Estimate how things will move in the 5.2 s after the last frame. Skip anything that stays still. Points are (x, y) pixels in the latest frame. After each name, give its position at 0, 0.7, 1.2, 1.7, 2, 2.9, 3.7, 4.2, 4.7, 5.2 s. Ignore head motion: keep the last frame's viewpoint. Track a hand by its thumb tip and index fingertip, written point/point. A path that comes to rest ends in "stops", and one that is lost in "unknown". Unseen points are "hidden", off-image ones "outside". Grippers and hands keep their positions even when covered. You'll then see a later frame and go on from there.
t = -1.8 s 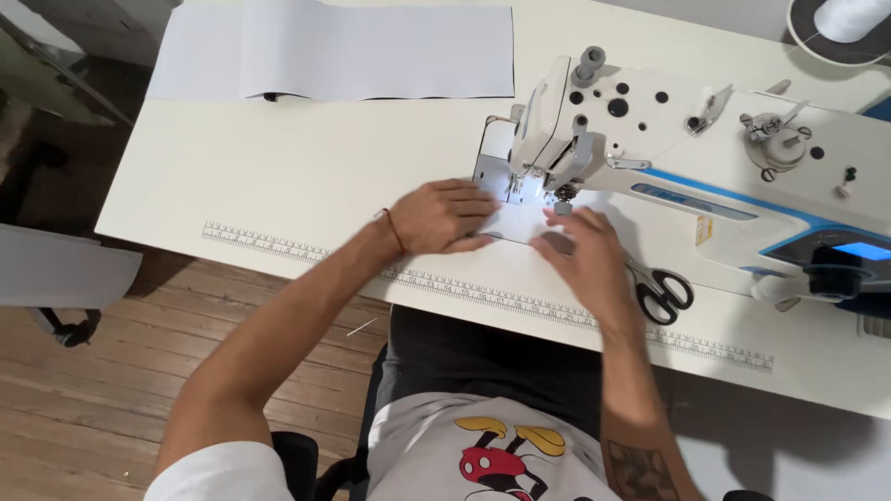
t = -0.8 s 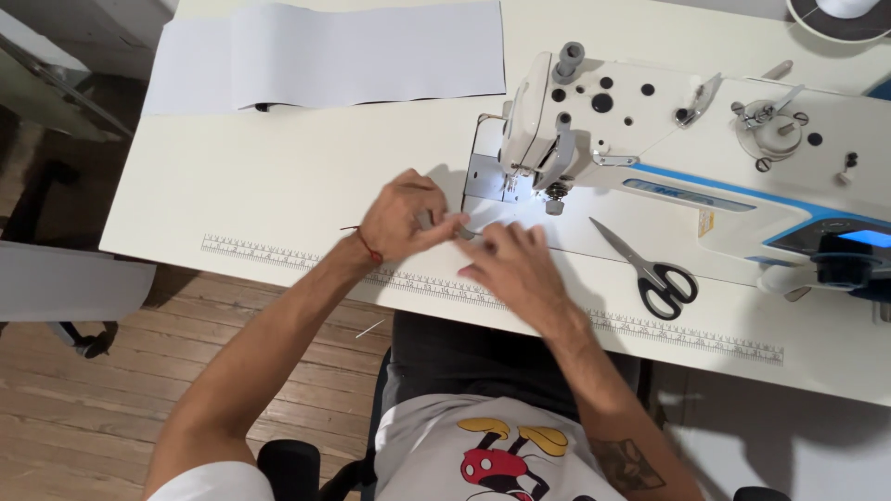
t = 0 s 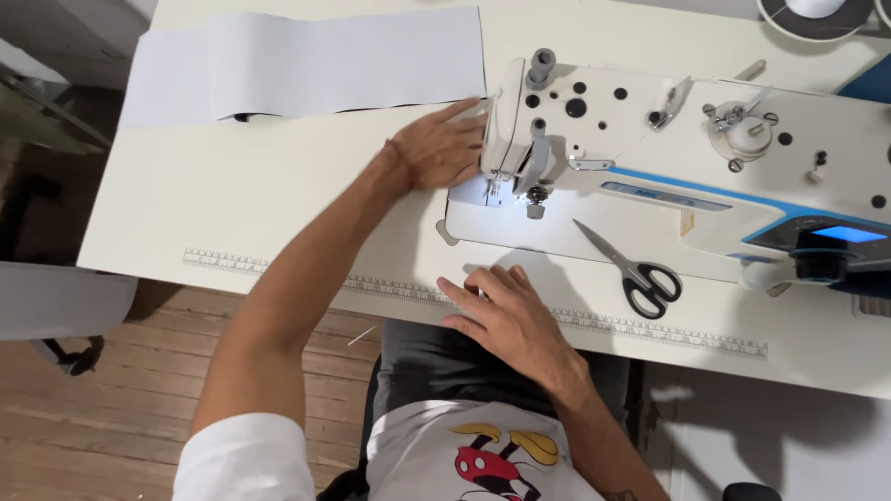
white and black fabric strip: (306, 65) (300, 70) (281, 119) (280, 209) (281, 220) (297, 208) (295, 207) (297, 207) (292, 207) (285, 215)
black-handled scissors: (631, 271) (619, 265) (623, 244) (640, 252) stops
left hand: (487, 166)/(477, 154) (417, 119)/(420, 73) (357, 201)/(370, 162) (357, 306)/(374, 258) (434, 268)/(450, 222) (474, 252)/(489, 202) (475, 246)/(489, 198) (476, 244)/(492, 201) (475, 240)/(487, 200) (472, 248)/(482, 197)
right hand: (445, 324)/(440, 286) (601, 281)/(594, 258) (601, 257)/(598, 241) (441, 313)/(432, 283) (449, 324)/(441, 301) (461, 323)/(459, 289) (461, 317)/(458, 283) (532, 219)/(531, 202) (621, 228)/(634, 217) (689, 289)/(697, 283)

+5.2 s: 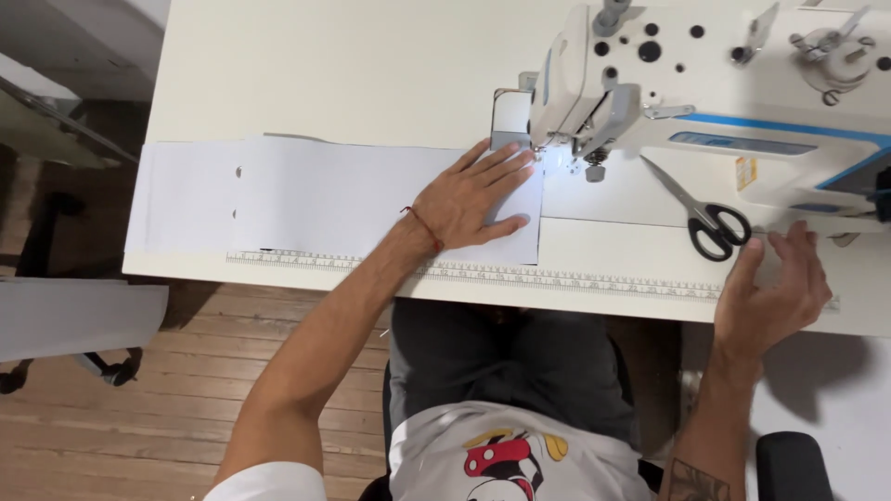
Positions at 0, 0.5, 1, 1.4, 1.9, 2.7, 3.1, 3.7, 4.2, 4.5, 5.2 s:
white and black fabric strip: (336, 200) (337, 199) (340, 193) (340, 194) (343, 188) (351, 173) (354, 161) (354, 148) (356, 138) (356, 128) (355, 121)
left hand: (527, 220)/(532, 166) (528, 232)/(531, 169) (525, 231)/(531, 166) (525, 231)/(530, 165) (529, 229)/(529, 172) (532, 215)/(532, 155) (530, 204)/(529, 145) (529, 192)/(523, 142) (532, 178)/(543, 125) (533, 172)/(520, 130) (532, 178)/(521, 149)
right hand: (761, 244)/(769, 236) (765, 248)/(763, 241) (760, 246)/(760, 238) (701, 240)/(714, 233) (532, 275)/(529, 252) (534, 259)/(534, 239) (532, 250)/(537, 224) (534, 238)/(537, 213) (536, 232)/(538, 205) (537, 225)/(538, 199) (538, 205)/(539, 188)

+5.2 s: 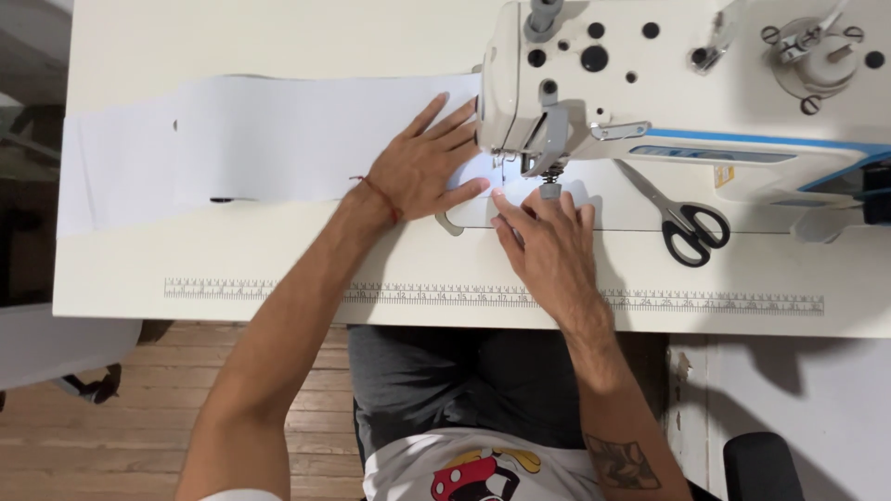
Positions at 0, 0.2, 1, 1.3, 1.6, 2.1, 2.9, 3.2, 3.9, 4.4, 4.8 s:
white and black fabric strip: (283, 139) (281, 135) (282, 112) (280, 105) (281, 100) (279, 106) (274, 117) (266, 128) (193, 212) (173, 212) (156, 231)
black-handled scissors: (674, 212) (674, 212) (674, 212) (674, 212) (674, 212) (674, 212) (669, 226) (666, 240) (423, 272) (406, 186) (395, 263)
left hand: (489, 188)/(476, 154) (489, 183)/(472, 148) (485, 162)/(451, 143) (483, 160)/(482, 124) (479, 154)/(488, 113) (479, 159)/(488, 112) (483, 88)/(466, 53) (482, 105)/(459, 37) (295, 76)/(290, 81) (299, 79)/(293, 82) (361, 146)/(342, 144)
right hand: (493, 221)/(495, 200) (498, 217)/(495, 189) (687, 234)/(733, 210) (727, 246)/(806, 226) (724, 248)/(797, 223) (731, 250)/(801, 226) (675, 256)/(690, 233) (679, 270)/(697, 244) (431, 274)/(413, 291) (402, 183)/(392, 198) (408, 265)/(395, 283)

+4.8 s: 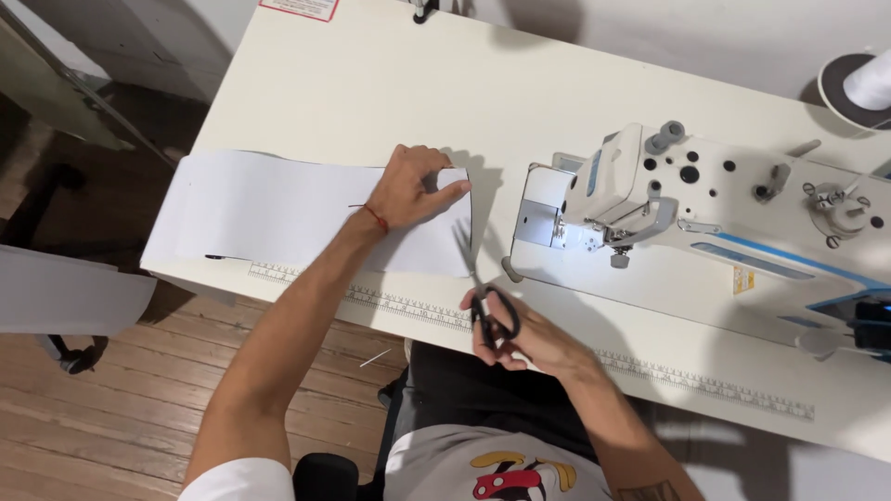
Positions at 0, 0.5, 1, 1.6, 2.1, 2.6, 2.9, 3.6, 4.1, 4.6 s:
white and black fabric strip: (309, 213) (318, 210) (310, 213) (319, 212) (319, 212) (331, 211) (324, 214) (370, 226) (465, 301) (535, 303)
black-handled scissors: (480, 288) (477, 284) (462, 196) (474, 221) (471, 223) (482, 245) (631, 328) (692, 339) (698, 333) (698, 333)
left hand: (471, 189)/(452, 183) (468, 145)/(466, 143) (468, 144)/(461, 140) (363, 100)/(376, 137) (88, 375)/(47, 356) (248, 235)/(202, 196) (249, 228)/(208, 202) (454, 348)/(486, 333) (541, 352)/(552, 330) (548, 343)/(569, 285)
right hand: (492, 291)/(464, 307) (491, 283)/(457, 303) (473, 196)/(435, 209) (469, 231)/(449, 229) (454, 244)/(445, 238) (466, 279)/(463, 259) (635, 372)/(627, 324) (668, 359)/(655, 298) (734, 397)/(764, 345) unknown

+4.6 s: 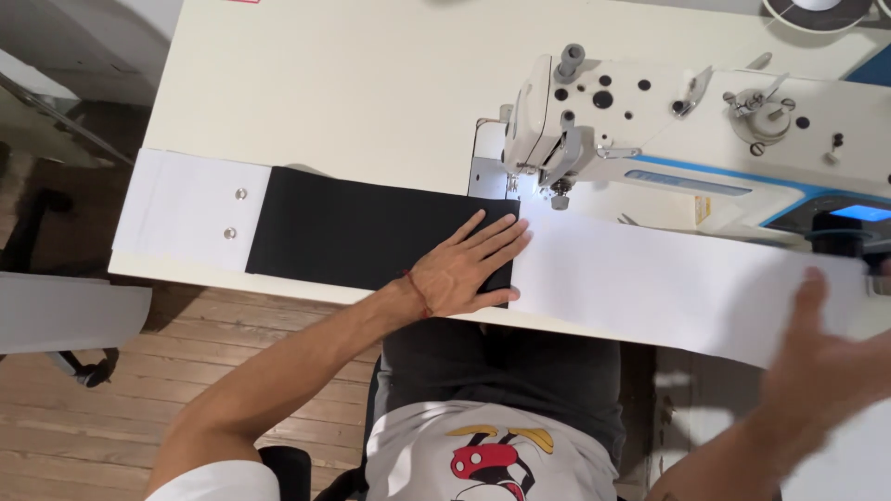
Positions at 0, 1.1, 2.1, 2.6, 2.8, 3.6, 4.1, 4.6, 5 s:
white and black fabric strip: (501, 259) (503, 243) (501, 242) (499, 235) stops
left hand: (516, 297)/(529, 236) (516, 287)/(525, 211) (521, 253)/(525, 206) (518, 248)/(523, 198) (519, 246)/(524, 197) (525, 250)/(526, 202) (524, 253)/(525, 202) stops

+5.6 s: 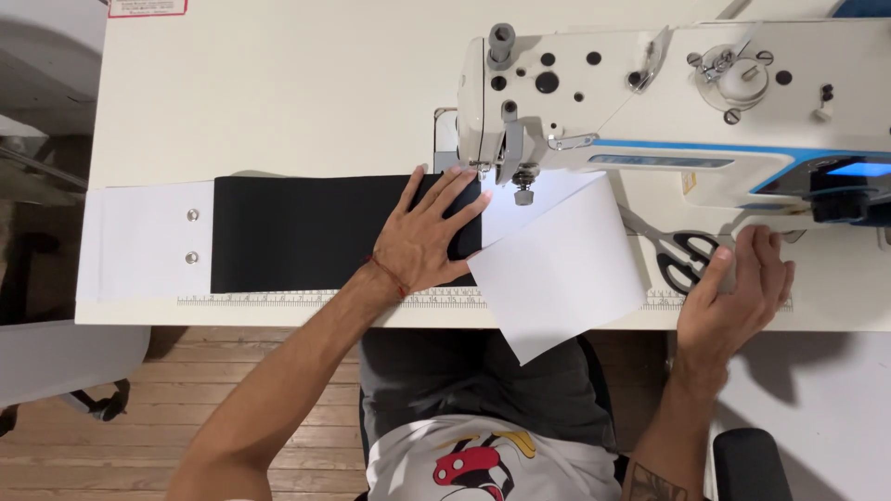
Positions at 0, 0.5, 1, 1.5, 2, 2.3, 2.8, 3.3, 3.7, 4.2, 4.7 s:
white and black fabric strip: (462, 232) (462, 233) (463, 235) (465, 232) (466, 225) (466, 222) (465, 212) (467, 203) (467, 195) (466, 184) (467, 175)
left hand: (491, 256)/(490, 198) (490, 254)/(488, 197) (493, 254)/(492, 197) (495, 251)/(492, 197) (489, 247)/(484, 183) (489, 240)/(484, 176) (489, 231)/(484, 167) (492, 220)/(481, 163) (490, 214)/(478, 166) (488, 202)/(472, 165) (496, 188)/(484, 128)
right hand: (730, 253)/(745, 232) (669, 263)/(730, 235) (547, 316)/(521, 285) (484, 248)/(491, 204) (480, 252)/(496, 199) (480, 248)/(496, 194) (483, 238)/(493, 189) (501, 268)/(482, 239) (496, 269)/(488, 238) (489, 264)/(491, 227) (485, 262)/(491, 221)

